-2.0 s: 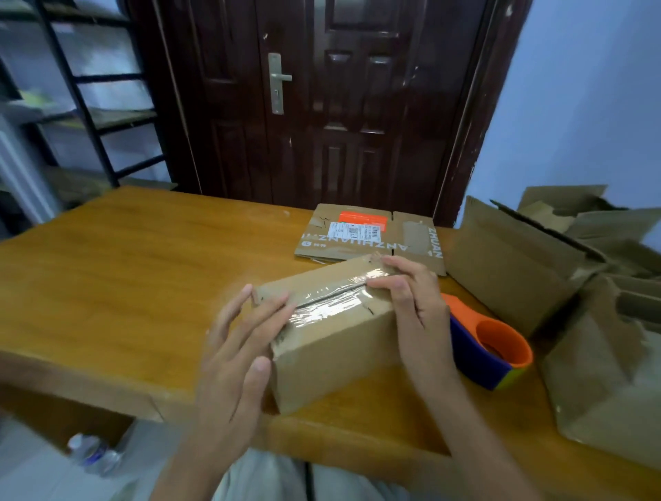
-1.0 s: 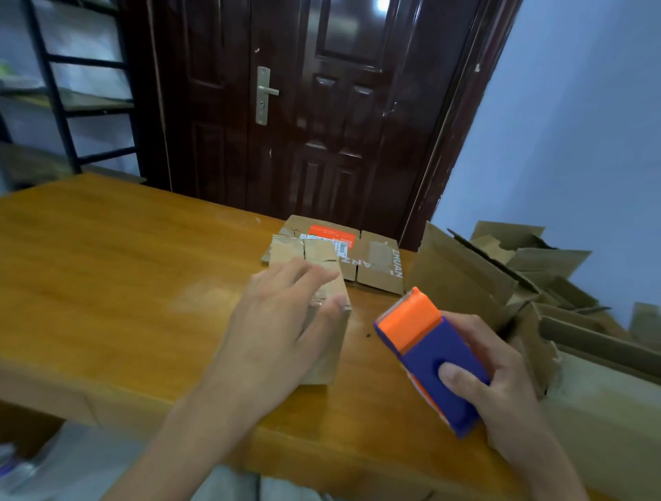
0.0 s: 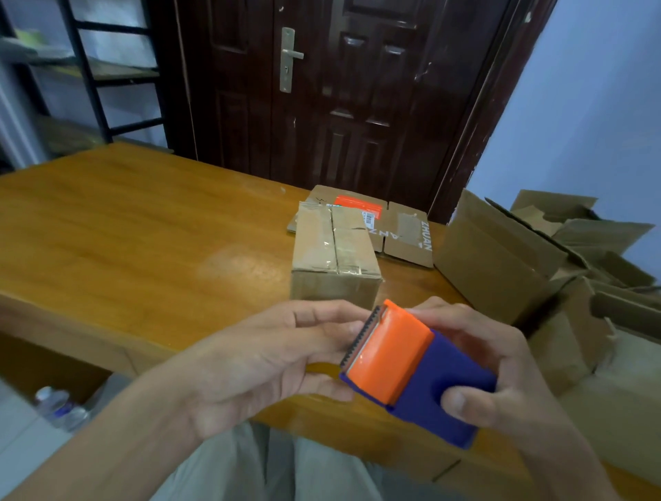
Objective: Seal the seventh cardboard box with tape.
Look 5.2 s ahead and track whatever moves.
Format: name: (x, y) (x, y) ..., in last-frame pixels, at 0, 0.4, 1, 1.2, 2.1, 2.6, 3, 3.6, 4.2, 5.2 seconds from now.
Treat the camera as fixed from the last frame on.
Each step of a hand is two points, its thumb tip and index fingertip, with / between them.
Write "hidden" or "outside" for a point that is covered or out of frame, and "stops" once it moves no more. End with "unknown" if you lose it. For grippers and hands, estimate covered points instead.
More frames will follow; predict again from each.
small brown cardboard box: (335, 267) (335, 267) (335, 267) (335, 267) (335, 267) (335, 267) (335, 267) (335, 267) (327, 254) (332, 255)
orange and blue tape dispenser: hidden hidden hidden (424, 362) (395, 319) (475, 255) (468, 237) (427, 255) (422, 267) (402, 289)

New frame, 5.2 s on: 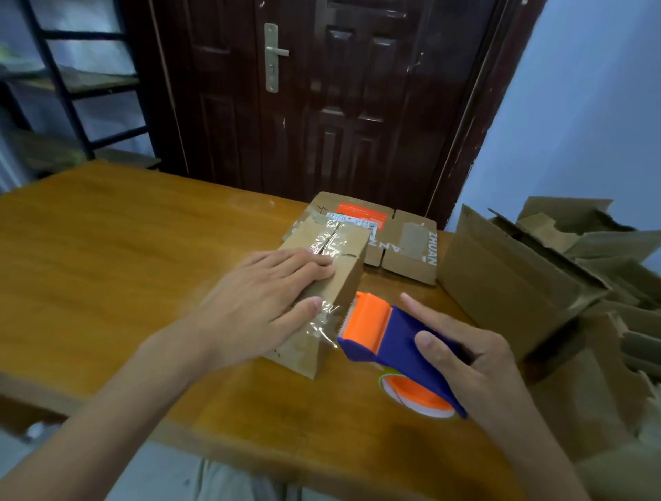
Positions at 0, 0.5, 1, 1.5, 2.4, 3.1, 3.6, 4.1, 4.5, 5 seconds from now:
small brown cardboard box: (322, 294) (324, 295) (321, 293) (316, 294) (307, 303) (299, 297) stops
orange and blue tape dispenser: (403, 351) (417, 371) (383, 347) (374, 343) (432, 350) stops
left hand: (324, 292)/(338, 264) (321, 294)/(336, 269) (325, 297)/(340, 267) (331, 295)/(334, 264) (297, 272)/(323, 268) (255, 293)/(280, 278) (269, 319)/(279, 290) (265, 300)/(280, 280) (264, 308)/(278, 283) (283, 312)/(279, 288)
right hand: (422, 340)/(406, 300) (435, 370)/(418, 330) (384, 339)/(360, 294) (357, 315)/(367, 298) (332, 338)/(345, 283) (362, 301)/(326, 286) (350, 309)/(327, 286) (351, 307)/(330, 283) (334, 311)/(329, 288) (328, 302)/(330, 292)

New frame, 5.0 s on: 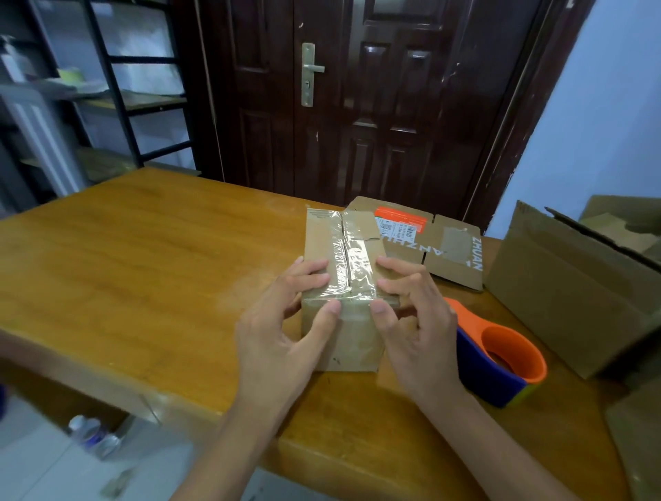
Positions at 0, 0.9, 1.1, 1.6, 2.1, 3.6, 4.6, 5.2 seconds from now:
small brown cardboard box: (346, 290) (345, 292) (346, 292) (348, 297) (347, 292) (273, 268) (277, 274) (281, 272)
left hand: (332, 299)/(326, 276) (312, 296)/(324, 277) (315, 294)/(327, 275) (314, 294)/(326, 273) (343, 302)/(325, 274) (319, 273)/(316, 253) (289, 216)/(289, 214) (271, 204)/(243, 210)
right hand: (379, 291)/(378, 284) (388, 294)/(378, 281) (386, 293)/(379, 276) (385, 301)/(383, 274) (365, 303)/(382, 277) (349, 224)/(337, 234) (347, 225)/(342, 246) (345, 226)/(337, 243)

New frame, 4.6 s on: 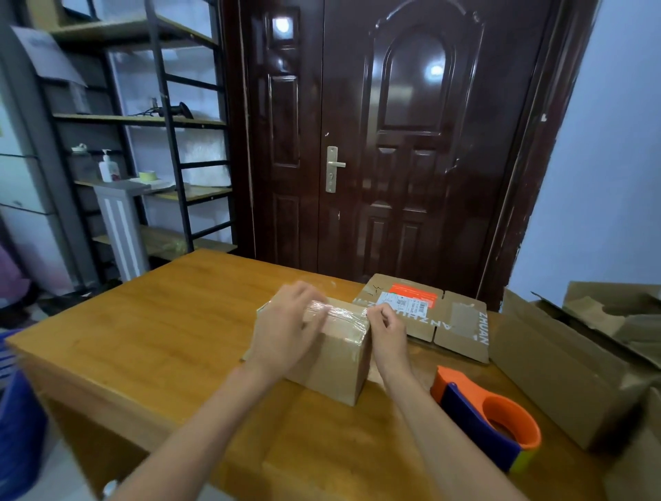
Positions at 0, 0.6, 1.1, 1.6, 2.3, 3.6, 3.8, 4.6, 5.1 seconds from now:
small brown cardboard box: (315, 346) (315, 344) (313, 350) (311, 354) (329, 354) (361, 376) stops
orange and blue tape dispenser: (485, 417) (485, 417) (485, 417) (485, 417) (485, 417) (471, 394) (474, 370) (427, 367) (435, 349)
left hand: (326, 303)/(325, 301) (309, 289)/(284, 291) (302, 293)/(274, 291) (298, 297)/(272, 301) (279, 321)/(289, 321) (361, 373)/(363, 358) (393, 364)/(395, 314) (380, 344)/(387, 355) (364, 319)/(373, 341)
right hand: (368, 307)/(364, 324) (366, 307)/(360, 321) (364, 309)/(366, 331) (367, 312)/(357, 328) (376, 288)/(369, 297) (467, 399)/(480, 359) (472, 384)/(480, 337) (438, 397)/(439, 329) (467, 342)/(438, 310)

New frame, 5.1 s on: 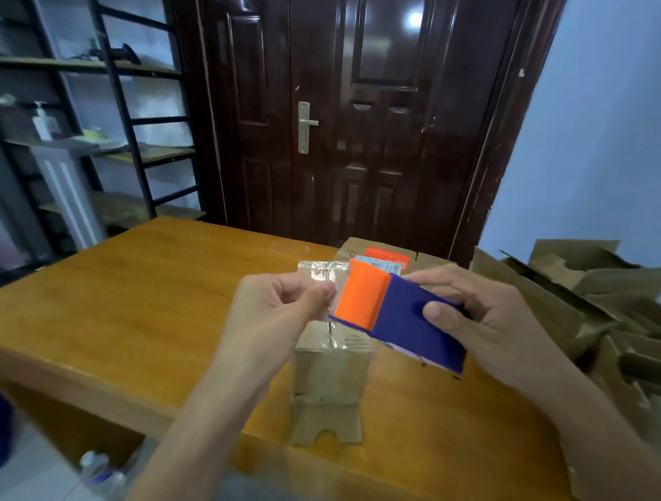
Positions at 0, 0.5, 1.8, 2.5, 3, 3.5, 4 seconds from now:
small brown cardboard box: (330, 346) (330, 346) (328, 329) (335, 328) (332, 331) (330, 333) (338, 338)
orange and blue tape dispenser: (398, 313) (439, 333) (405, 346) (429, 350) (431, 348) (400, 338) (409, 351)
left hand: (331, 283)/(341, 305) (271, 321)/(280, 339) (284, 335)/(283, 333) (337, 333)/(352, 315) (348, 361)/(360, 321) (355, 359)/(362, 321) (341, 334)/(354, 313)
right hand: (437, 302)/(407, 270) (437, 311)/(423, 296) (414, 333)/(397, 327) (435, 335)/(418, 328) (433, 331)/(419, 321) (378, 308)/(386, 303) (401, 364)/(409, 350)

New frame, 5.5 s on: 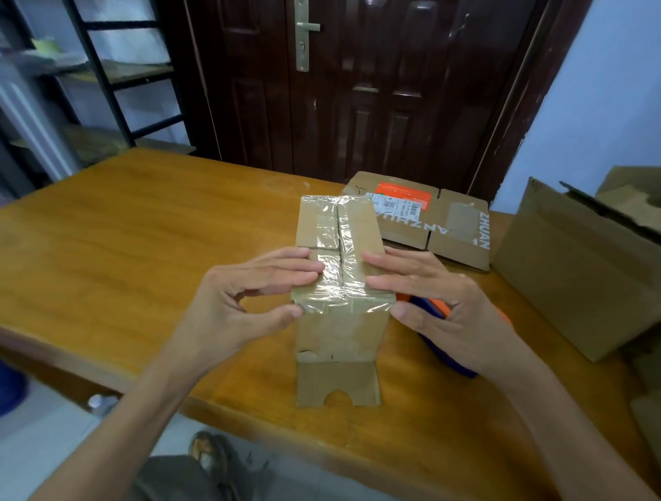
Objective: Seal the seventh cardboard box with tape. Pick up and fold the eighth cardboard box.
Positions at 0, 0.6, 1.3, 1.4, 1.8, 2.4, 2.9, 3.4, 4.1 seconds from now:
small brown cardboard box: (340, 289) (339, 283) (340, 285) (340, 287) (334, 283) (558, 327) (569, 351) (577, 345) (617, 323)
left hand: (304, 310)/(310, 274) (316, 302)/(312, 272) (308, 304)/(311, 271) (302, 305)/(309, 272) (330, 321)/(293, 247) (620, 276)/(630, 215) outside outside (337, 236)/(343, 216)
right hand: (390, 305)/(370, 278) (379, 301)/(371, 276) (380, 300)/(368, 281) (385, 297)/(369, 278) (353, 318)/(358, 283) outside/(634, 428) (633, 469)/(604, 474) (523, 455)/(527, 443) (395, 247)/(400, 218)

